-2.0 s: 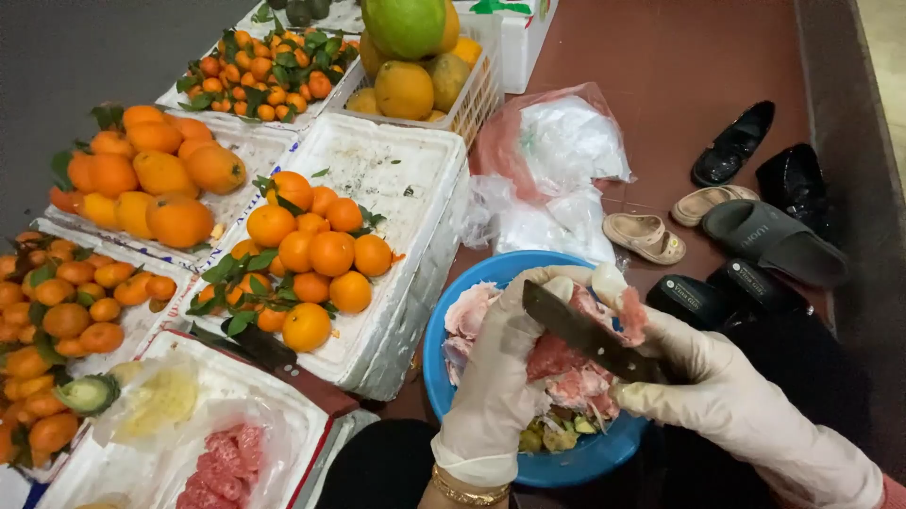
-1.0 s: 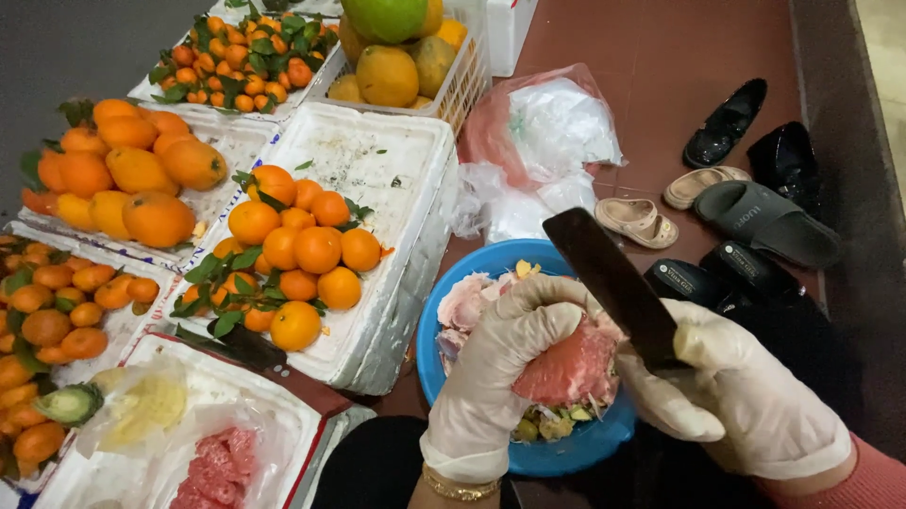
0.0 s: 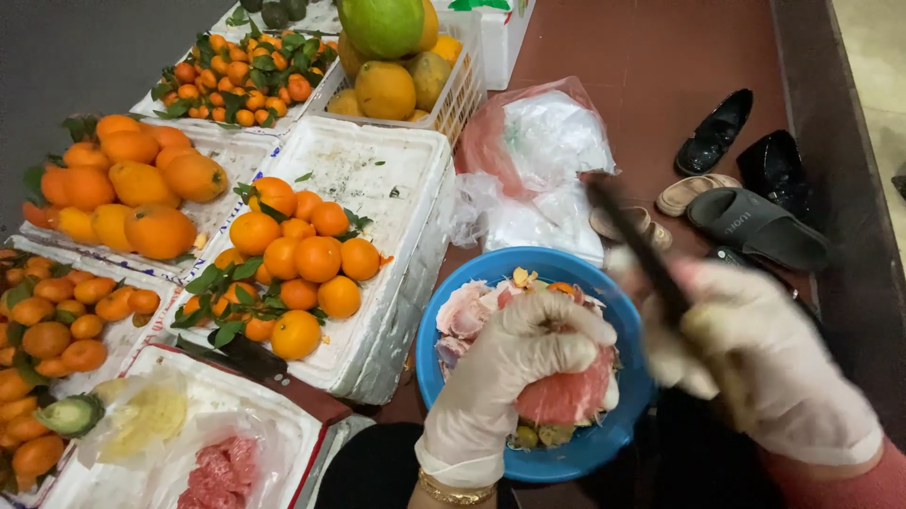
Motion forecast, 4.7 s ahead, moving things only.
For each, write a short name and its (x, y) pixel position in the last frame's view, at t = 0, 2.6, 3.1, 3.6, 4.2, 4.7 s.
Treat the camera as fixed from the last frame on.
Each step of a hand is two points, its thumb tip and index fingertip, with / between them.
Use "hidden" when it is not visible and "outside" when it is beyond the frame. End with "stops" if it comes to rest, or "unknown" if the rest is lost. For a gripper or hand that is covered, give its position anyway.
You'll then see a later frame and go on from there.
dark-bladed knife: (672, 297) hidden (568, 336) (612, 378) (609, 356) hidden
peeled pink pomelo flesh segment: (566, 392) outside stops
pomelo wedge with pale membrane: hidden hidden hidden hidden (473, 319) (505, 323)
small pink pomelo membrane scrap: (685, 273) hidden (582, 311) hidden hidden hidden
left hand: (583, 351)/(590, 333) outside outside (500, 327)/(490, 314) (496, 340)/(483, 344) (487, 307)/(493, 289)

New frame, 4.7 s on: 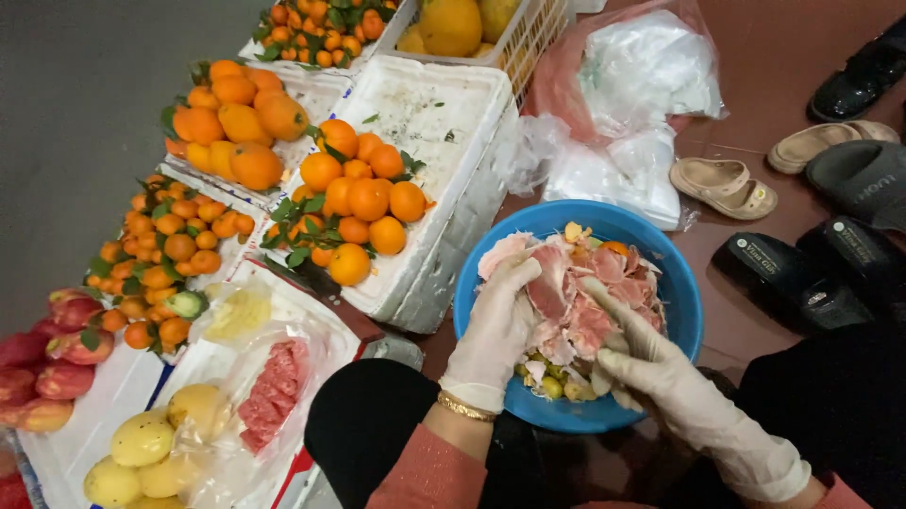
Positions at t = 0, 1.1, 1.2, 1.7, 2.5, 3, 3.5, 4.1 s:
dark-bladed knife: hidden (589, 361) (590, 359) (596, 340) (598, 337) (604, 365) (607, 362) (596, 343)
pomelo wedge with pale membrane: (546, 287) (532, 292) (538, 292) (558, 301) (557, 295) (547, 294) (561, 295) (563, 301)
left hand: (528, 269)/(539, 250) (509, 275)/(518, 256) (516, 279)/(522, 259) (537, 289)/(551, 285) (552, 296)/(556, 281) (522, 283)/(529, 263) (528, 271)/(540, 270) (559, 291)/(568, 286)
right hand: (602, 361)/(589, 286) (582, 393)/(579, 307) (581, 396)/(580, 307) (579, 369)/(583, 287) (594, 368)/(587, 284) (598, 396)/(591, 308) (595, 390)/(596, 302) (590, 377)/(584, 312)

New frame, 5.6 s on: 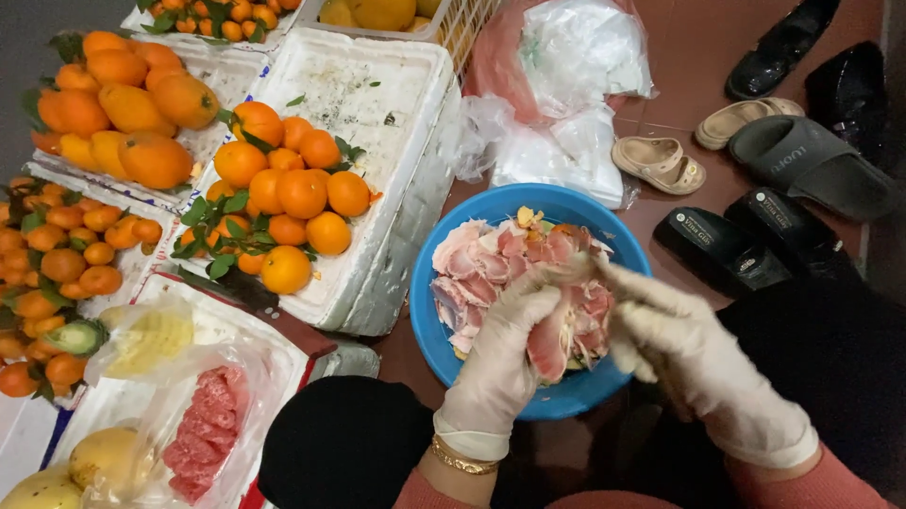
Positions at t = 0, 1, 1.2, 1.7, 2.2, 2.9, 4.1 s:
pomelo wedge with pale membrane: (552, 339) (542, 304) (520, 292) (531, 288) (529, 295) (535, 293) (568, 283)
left hand: (552, 300)/(568, 272) (533, 265)/(563, 263) (499, 254)/(527, 244) (496, 265)/(513, 251) (490, 263)/(523, 251) (492, 266)/(513, 237) (576, 296)/(576, 265)
right hand: (623, 320)/(592, 271) (553, 300)/(561, 311) (552, 317)/(558, 306) (543, 314)/(540, 298) (551, 322)/(547, 301) (554, 299)/(553, 289) (580, 291)/(576, 286)

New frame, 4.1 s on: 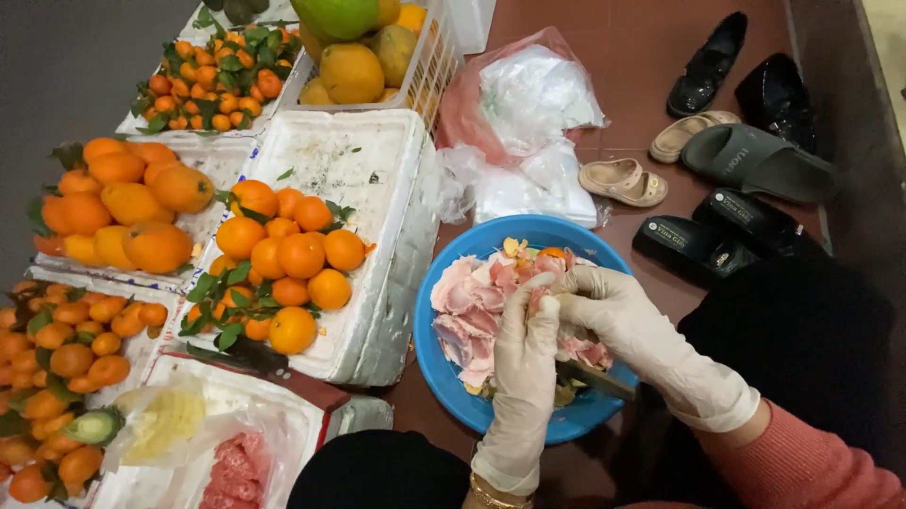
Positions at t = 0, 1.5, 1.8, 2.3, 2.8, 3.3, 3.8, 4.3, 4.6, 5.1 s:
pomelo wedge with pale membrane: (545, 300) (502, 310) (500, 313) (509, 316) (517, 326) (507, 304) (550, 306) (540, 293) (545, 296) (556, 299)
left hand: (552, 309)/(549, 282) (463, 301)/(473, 272) (461, 297)/(481, 265) (487, 265)/(474, 260) (502, 292)/(517, 272) (485, 288)/(482, 256) (530, 294)/(514, 271) (514, 292)/(512, 266) (510, 294)/(510, 271) (537, 303)/(532, 278)
right hand: (557, 306)/(554, 302) (535, 337)/(525, 335) (548, 324)/(538, 316) (537, 328)/(546, 334) (591, 252)/(590, 248) (543, 332)/(514, 314) (566, 270)/(563, 261) (556, 298)/(553, 277) (583, 287)/(555, 262) (581, 280)/(569, 260)

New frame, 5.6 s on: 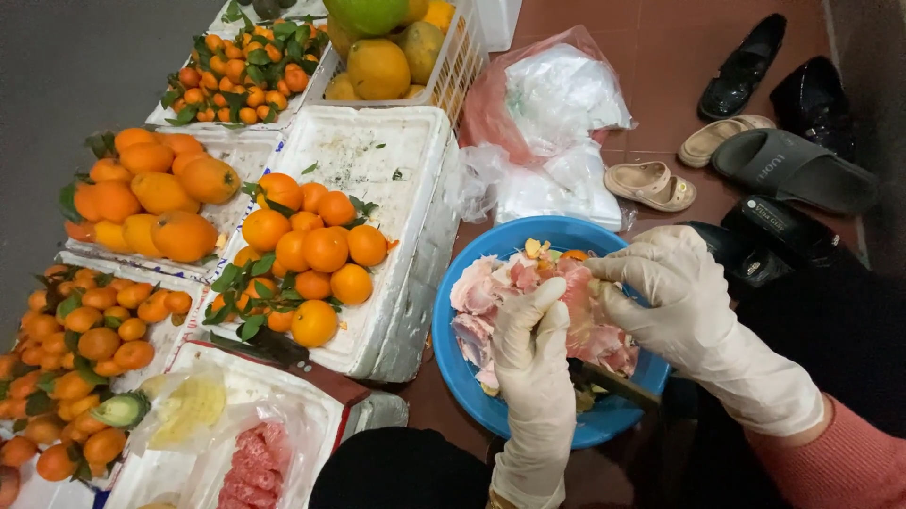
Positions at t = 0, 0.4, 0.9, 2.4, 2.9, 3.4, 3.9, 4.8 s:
pomelo wedge with pale membrane: (578, 304) (579, 309) (575, 311) (577, 329) (581, 318) (553, 320) (523, 302) (542, 319)
left hand: (562, 314)/(559, 289) (567, 315)/(562, 292) (585, 322)/(573, 288) (555, 314)/(574, 284) (573, 311)/(583, 292) (554, 329)/(523, 284) (508, 288)/(501, 275) (528, 286)/(533, 270)
right hand: (605, 297)/(594, 269) (609, 291)/(603, 274) (610, 308)/(597, 301) (591, 312)/(590, 305) (597, 306)/(597, 303) (595, 303)/(596, 303) (549, 332)/(554, 330) (579, 282)/(584, 287)

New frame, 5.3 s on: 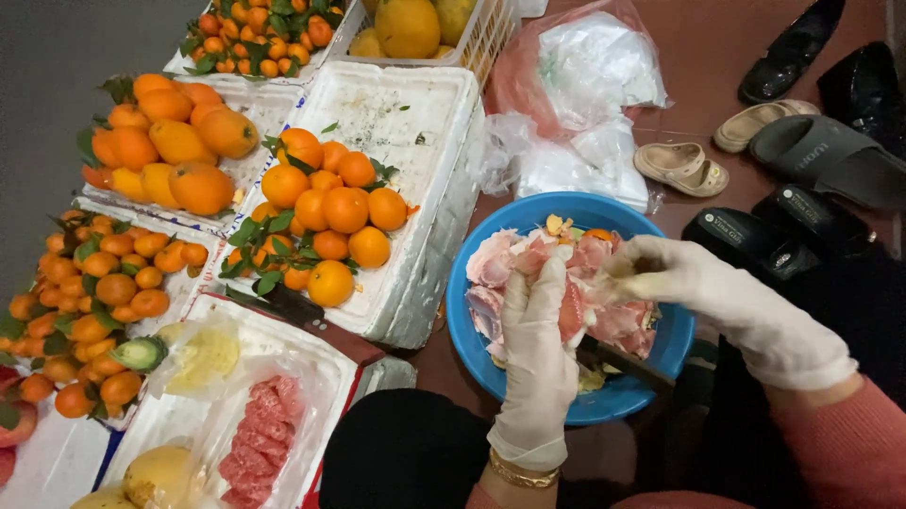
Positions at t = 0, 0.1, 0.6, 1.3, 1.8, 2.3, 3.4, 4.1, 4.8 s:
pomelo wedge with pale membrane: (569, 303) (571, 303) (570, 312) (573, 281) (581, 279) (599, 288) (605, 304) (602, 300) (594, 296)
left hand: (555, 269)/(554, 250) (555, 266)/(553, 247) (557, 270)/(567, 258) (536, 249)/(567, 228) (565, 274)/(578, 246) (593, 293)/(583, 264) (582, 292)/(588, 259) (586, 299)/(571, 265) (589, 298)/(571, 265)
right hand: (607, 292)/(605, 281) (607, 308)/(595, 290) (614, 256)/(628, 264) (602, 305)/(607, 289) (613, 292)/(608, 278) (622, 292)/(607, 276) (652, 298)/(643, 292) (626, 324)/(624, 323) (619, 329)/(623, 317)

